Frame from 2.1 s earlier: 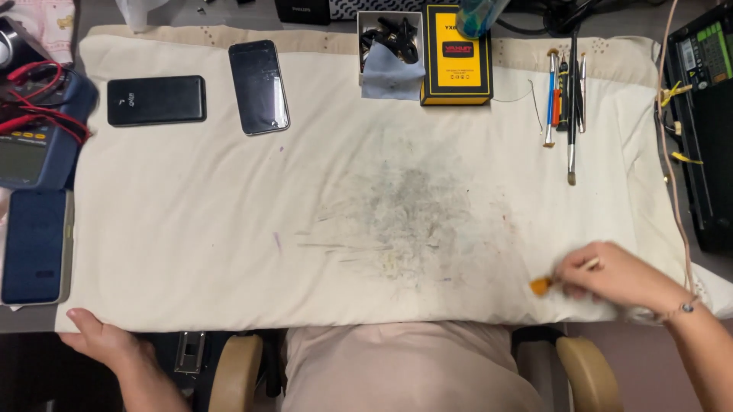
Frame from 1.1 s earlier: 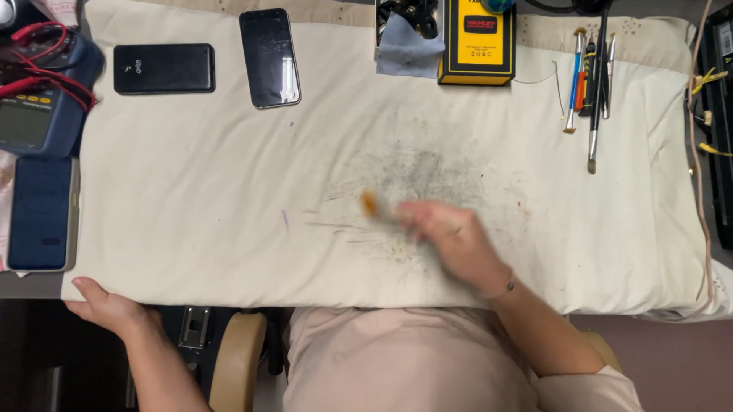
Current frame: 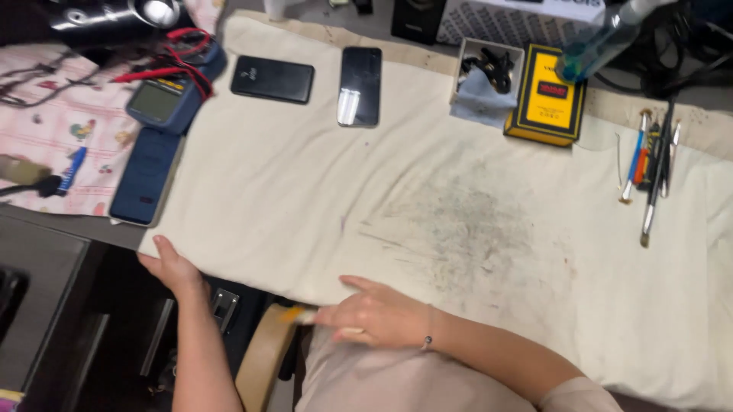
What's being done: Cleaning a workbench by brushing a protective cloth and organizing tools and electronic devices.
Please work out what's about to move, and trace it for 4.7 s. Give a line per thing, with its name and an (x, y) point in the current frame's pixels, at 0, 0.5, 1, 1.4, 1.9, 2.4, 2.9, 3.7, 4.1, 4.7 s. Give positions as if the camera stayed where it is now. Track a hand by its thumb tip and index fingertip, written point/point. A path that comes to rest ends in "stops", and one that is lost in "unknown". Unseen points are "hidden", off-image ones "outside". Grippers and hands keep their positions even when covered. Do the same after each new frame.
flat brush with orange bristles and wooden handle: (321, 322) (301, 298) (284, 307) (296, 267) (238, 153) (284, 120) (254, 291) (480, 196) (482, 192) (471, 184)
black power bank with white logo: (273, 80) (273, 80) (273, 80) (273, 80) (273, 80) (273, 80) (273, 80) (276, 86) (364, 87) (363, 138)
black smartphone with glossy screen: (360, 87) (360, 87) (360, 87) (360, 87) (360, 87) (360, 87) (360, 87) (360, 87) (360, 87) (363, 147)
left hand: (159, 240)/(144, 241) (166, 227)/(142, 237) (162, 229)/(139, 238) (159, 223)/(135, 242) (163, 225)/(141, 242) (157, 232)/(139, 238) (166, 241)/(148, 239) (289, 103)/(290, 67) (384, 86)/(342, 72) (374, 166)/(341, 134)
right hand: (336, 329)/(321, 316) (310, 293)/(303, 275) (296, 304)/(284, 291) (303, 270)/(294, 256) (241, 177)/(232, 161) (284, 124)/(274, 113) (277, 285)/(268, 282) (514, 189)/(489, 194) (516, 184)/(495, 188) (503, 181)/(487, 183)

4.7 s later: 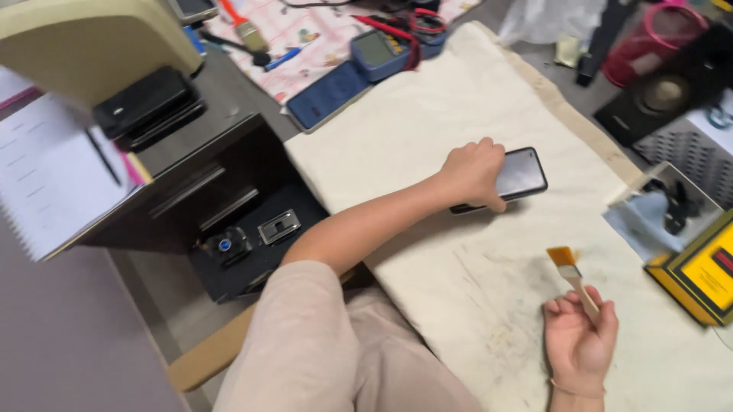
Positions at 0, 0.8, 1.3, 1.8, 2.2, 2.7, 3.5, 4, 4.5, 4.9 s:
flat brush with orange bristles and wooden handle: (575, 282) (581, 277) (576, 280) (635, 311) (626, 362) (577, 319) (535, 215) (570, 246) outside outside
black power bank with white logo: (504, 179) (149, 92) (152, 85) (139, 98) (139, 98) (139, 98) (139, 98) hidden hidden hidden
black smartphone with glossy screen: (504, 185) (156, 101) (160, 92) hidden hidden hidden hidden hidden hidden hidden
left hand: (501, 206)/(492, 163) (162, 119)/(127, 78) (167, 107)/(144, 64) (231, 83)/(181, 13) (525, 178)/(534, 134) (455, 117)/(454, 111) (317, 151)/(282, 137) (313, 155)/(280, 137) (409, 162)/(400, 132) (438, 179)/(434, 160)
right hand: (610, 301)/(592, 292) (610, 298)/(595, 290) (611, 304)/(593, 290) (640, 313)/(638, 309) (644, 356)/(626, 373) (582, 323)/(571, 325) (510, 213)/(523, 209) (556, 251)/(574, 236) outside outside/(729, 376)

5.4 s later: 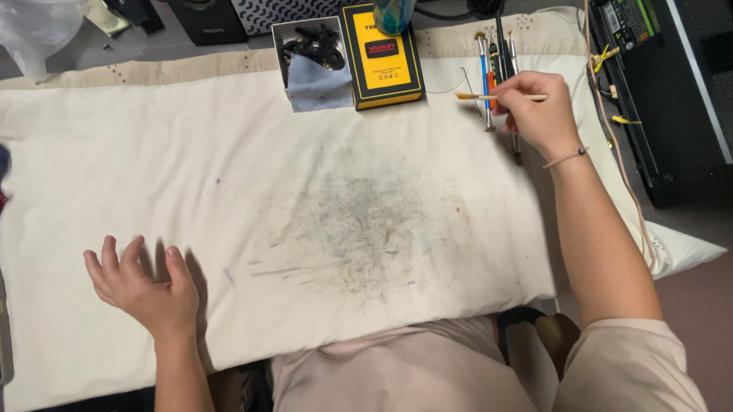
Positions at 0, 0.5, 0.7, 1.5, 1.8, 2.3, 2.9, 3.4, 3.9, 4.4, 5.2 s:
flat brush with orange bristles and wooden handle: (497, 97) (501, 247) (548, 288) (569, 363) (552, 269) (519, 166) (503, 103) (531, 128) (524, 140) (528, 157) (512, 253)
left hand: (168, 249)/(140, 241) (174, 251)/(146, 242) (174, 251)/(145, 242) (173, 254)/(152, 247) (179, 254)/(155, 245) (185, 254)/(159, 244) (188, 255)/(162, 244) (187, 254)/(161, 244) (188, 255)/(161, 244) (188, 254)/(162, 243) (239, 231)/(210, 212)
right hand: (502, 99)/(488, 103) (501, 249)/(511, 265) (521, 270)/(539, 285) (558, 349)/(564, 360) (570, 254)/(561, 269) (543, 177)/(515, 161) (507, 111)/(499, 100) (551, 130)/(526, 130) (536, 145)/(512, 138) (542, 147)/(519, 160) (529, 264)/(514, 263)

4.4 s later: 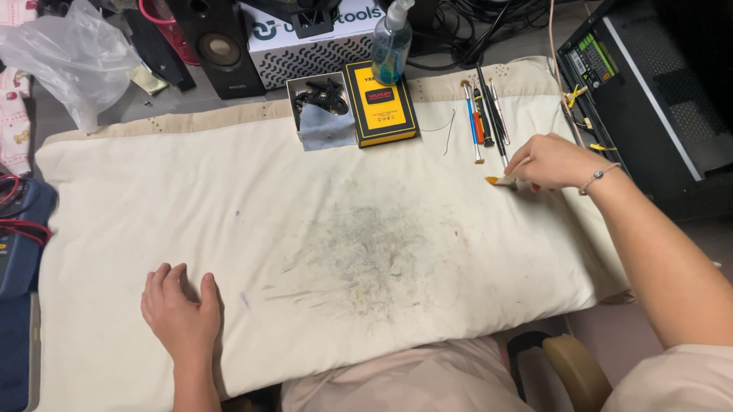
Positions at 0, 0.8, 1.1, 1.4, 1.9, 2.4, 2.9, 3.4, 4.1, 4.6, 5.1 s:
flat brush with orange bristles and wooden handle: (512, 180) (504, 265) (452, 169) (445, 165) (421, 198) (267, 228) (210, 281) (271, 123) (262, 206) (155, 169) (164, 296)
left hand: (205, 279)/(182, 269) (253, 254)/(227, 238) (297, 281)/(277, 255) (107, 357)/(109, 346) (59, 378)/(97, 353) (61, 409)/outside (36, 407)/outside outside (28, 409)/outside outside (23, 411)/outside
right hand: (522, 170)/(504, 183) (520, 274)/(507, 275) (450, 174)/(443, 169) (451, 163)/(452, 174) (419, 207)/(433, 216) (276, 224)/(273, 228) (233, 293)/(228, 284) (271, 126)/(275, 133) (267, 236)/(265, 222) (169, 190)/(143, 178) (181, 309)/(182, 305)

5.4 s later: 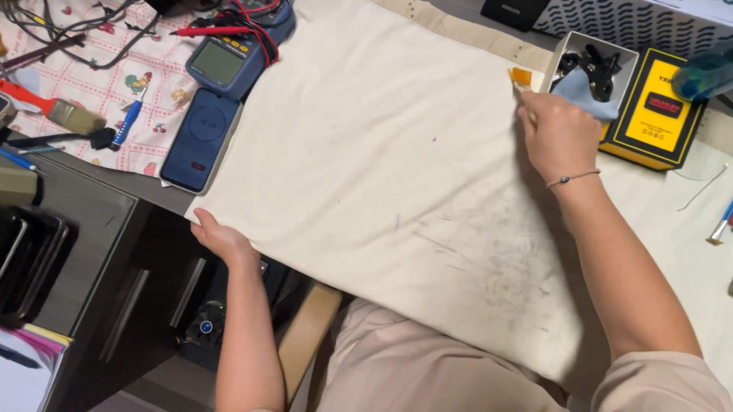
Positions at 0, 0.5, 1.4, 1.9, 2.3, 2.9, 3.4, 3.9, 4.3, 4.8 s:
flat brush with orange bristles and wooden handle: (525, 95) (478, 209) (447, 251) (365, 341) (460, 160) (417, 179) (346, 252) (403, 265) (635, 361) (696, 224)
left hand: (203, 211)/(197, 218) (205, 203)/(197, 208) (193, 213)/(204, 200) (191, 211)/(196, 206) (205, 205)/(194, 211) (203, 199)/(193, 206) (197, 202)/(191, 206) (204, 202)/(183, 219) (404, 209)/(395, 186) (547, 265)/(549, 241)
right hand: (520, 110)/(518, 99) (492, 228)/(481, 228) (472, 274)/(456, 262) (383, 344)/(368, 332) (458, 175)/(455, 169) (437, 190)/(427, 179) (373, 239)/(359, 236) (424, 262)/(411, 260) (646, 363)/(636, 364) (681, 231)/(681, 226)

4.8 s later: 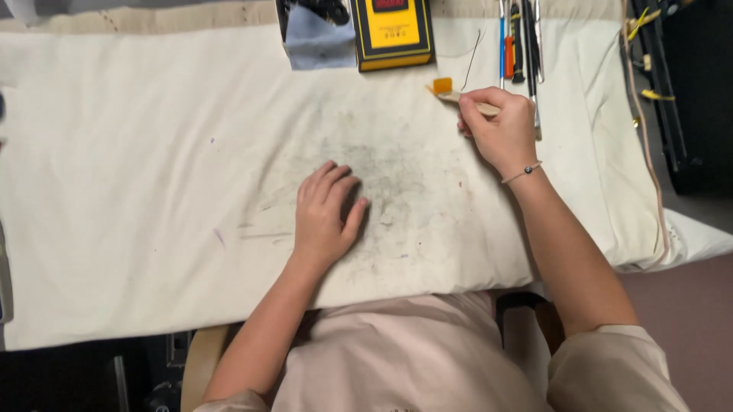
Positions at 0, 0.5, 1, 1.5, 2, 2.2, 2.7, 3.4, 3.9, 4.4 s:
flat brush with orange bristles and wooden handle: (463, 98) (610, 257) (633, 275) (675, 264) (654, 229) (685, 247) (607, 145) (632, 79) (621, 151) (612, 207)
right hand: (456, 111)/(454, 107) (613, 259)/(604, 253) (612, 286)/(618, 266) (663, 275)/(666, 259) (662, 247)/(659, 234) (684, 265)/(685, 240) (621, 146)/(609, 143) (649, 50)/(630, 67) unknown

